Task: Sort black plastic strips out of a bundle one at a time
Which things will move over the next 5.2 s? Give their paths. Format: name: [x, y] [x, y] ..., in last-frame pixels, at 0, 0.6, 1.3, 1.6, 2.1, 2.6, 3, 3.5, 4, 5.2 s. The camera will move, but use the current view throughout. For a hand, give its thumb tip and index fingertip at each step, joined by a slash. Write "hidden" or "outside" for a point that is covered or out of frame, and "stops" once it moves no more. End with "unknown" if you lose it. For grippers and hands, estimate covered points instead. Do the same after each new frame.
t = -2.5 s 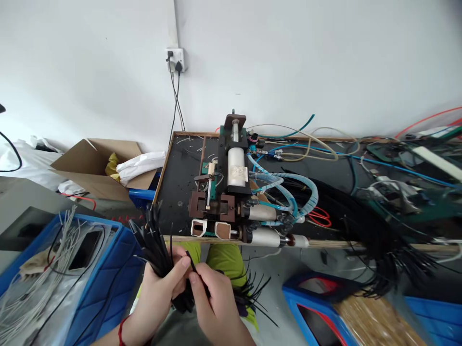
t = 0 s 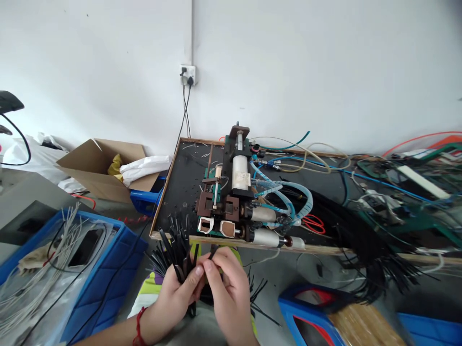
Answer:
bundle of black plastic strips: [178, 259] [160, 227] [167, 223] [167, 224] [167, 230] [171, 245] [175, 252] [161, 229] [167, 227] [180, 252]
black plastic strip: [212, 255] [196, 251] [214, 239] [213, 239] [212, 240] hidden hidden hidden hidden hidden
black plastic strip: hidden hidden hidden hidden hidden [196, 245] [211, 259] [198, 256] [215, 238] hidden
left hand: [203, 260]/[202, 280] [186, 224]/[186, 226] [188, 223]/[189, 227] [188, 224]/[189, 228] [187, 232]/[184, 245] [196, 254]/[188, 258] [202, 259]/[199, 270] [187, 229]/[186, 231] [190, 230]/[190, 233] [192, 257]/[193, 267]
right hand: [211, 257]/[202, 266] [203, 258]/[204, 281] [217, 243]/[213, 259] [217, 241]/[214, 259] [215, 242]/[207, 258] unknown

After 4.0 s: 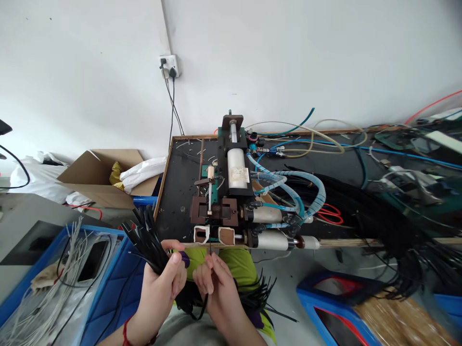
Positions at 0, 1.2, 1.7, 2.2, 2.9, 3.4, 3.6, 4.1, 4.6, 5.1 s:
bundle of black plastic strips: [151, 248] [168, 275] [175, 278] [158, 255] [155, 247] [156, 242] [156, 244] [158, 264] [183, 279] [167, 265]
black plastic strip: hidden hidden [201, 266] [192, 272] [213, 253] [211, 252] [210, 252] [218, 264] hidden hidden
black plastic strip: hidden hidden hidden hidden hidden hidden hidden hidden [208, 281] [201, 274]
left hand: [177, 248]/[181, 250] [181, 282]/[186, 290] [189, 293]/[192, 300] [178, 256]/[184, 254] [179, 245]/[182, 247] [173, 242]/[179, 243] [174, 246]/[176, 254] [181, 270]/[178, 289] [207, 299]/[202, 308] [190, 270]/[193, 268]

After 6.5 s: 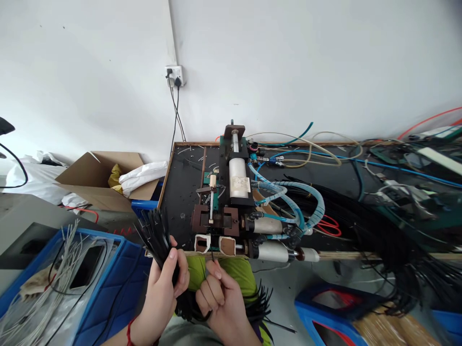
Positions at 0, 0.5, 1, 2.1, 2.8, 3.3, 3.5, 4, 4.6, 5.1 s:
bundle of black plastic strips: [157, 243] [158, 245] [158, 269] [158, 262] [159, 252] [161, 266] [163, 273] [179, 287] [158, 257] [163, 252]
black plastic strip: [213, 258] [212, 257] [216, 274] hidden hidden hidden hidden hidden hidden hidden
black plastic strip: hidden hidden hidden [197, 281] [213, 261] [210, 265] [216, 273] hidden hidden hidden
black plastic strip: hidden hidden hidden hidden hidden hidden hidden [219, 283] [197, 275] [212, 258]
left hand: [176, 245]/[178, 243] [178, 247]/[180, 271] [177, 273]/[186, 294] [185, 262]/[184, 257] [177, 254]/[182, 261] [183, 267]/[181, 288] [186, 281]/[187, 299] [203, 301]/[207, 309] [187, 257]/[186, 258] [183, 254]/[186, 269]
right hand: [217, 261]/[217, 278] [216, 261]/[216, 278] [218, 285]/[209, 307] [201, 288]/[196, 311] [216, 262]/[210, 279] [210, 263]/[200, 277] [219, 292]/[216, 312] [220, 293]/[209, 300] [202, 283]/[196, 300] [213, 260]/[208, 275]

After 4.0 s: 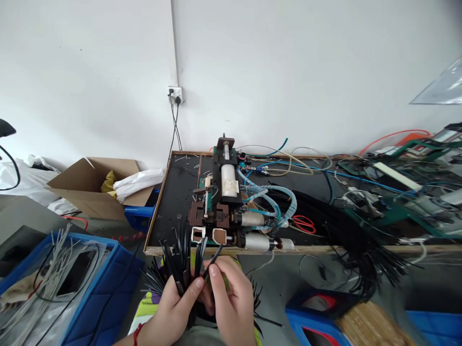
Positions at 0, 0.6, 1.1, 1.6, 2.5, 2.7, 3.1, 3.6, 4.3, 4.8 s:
bundle of black plastic strips: [180, 265] [162, 241] [166, 238] [163, 244] [169, 261] [164, 251] stops
black plastic strip: [214, 259] [195, 259] [207, 245] [206, 246] hidden hidden hidden hidden hidden hidden
black plastic strip: hidden hidden hidden hidden [215, 259] [205, 252] [209, 245] stops
left hand: [201, 273]/[203, 285] [187, 241]/[185, 245] [184, 239]/[186, 253] [182, 244]/[182, 256] [191, 262]/[195, 278] [186, 251]/[189, 256] [184, 245]/[183, 242] [188, 247]/[186, 253] [184, 246]/[186, 252] [184, 250]/[181, 259]
right hand: [215, 262]/[206, 271] [199, 263]/[193, 281] [209, 246]/[204, 259] [208, 245]/[201, 259] [211, 259]/[204, 276] [205, 262]/[200, 279] [211, 252]/[203, 268] [205, 244]/[202, 255] [206, 243]/[202, 254] [205, 245]/[199, 258]

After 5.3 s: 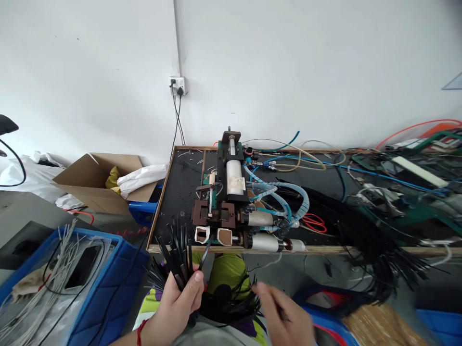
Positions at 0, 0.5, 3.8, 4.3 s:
bundle of black plastic strips: [179, 259] [177, 251] [166, 247] [163, 258]
left hand: [199, 270]/[198, 273] [200, 250]/[200, 255] [184, 249]/[185, 252] [187, 259]/[182, 272]
right hand: [260, 288]/[256, 289] [206, 268]/[200, 279] [213, 249]/[209, 262] [207, 254]/[201, 274]

